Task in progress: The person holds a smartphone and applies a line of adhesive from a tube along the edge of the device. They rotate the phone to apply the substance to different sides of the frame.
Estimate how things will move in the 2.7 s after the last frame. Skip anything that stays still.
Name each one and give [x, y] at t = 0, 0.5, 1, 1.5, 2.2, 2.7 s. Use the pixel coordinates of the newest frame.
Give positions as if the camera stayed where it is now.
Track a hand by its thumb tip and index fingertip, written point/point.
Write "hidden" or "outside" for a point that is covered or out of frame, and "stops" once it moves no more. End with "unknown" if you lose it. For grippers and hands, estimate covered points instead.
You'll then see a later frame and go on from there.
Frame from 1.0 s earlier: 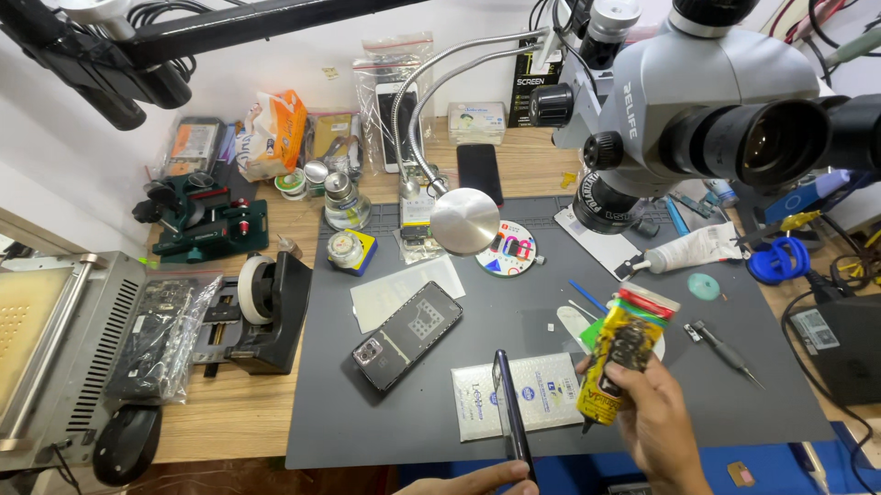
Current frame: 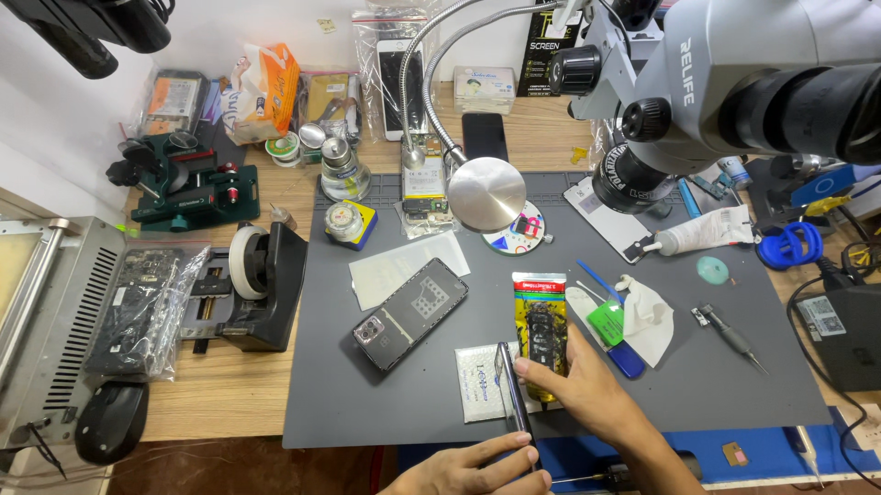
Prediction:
yellow adhesive tube: [541, 334] [579, 279] [530, 264] [523, 268] stops
right hand: [519, 361]/[524, 328] [568, 275]/[560, 277] [514, 262]/[510, 265] [509, 265]/[505, 267] stops

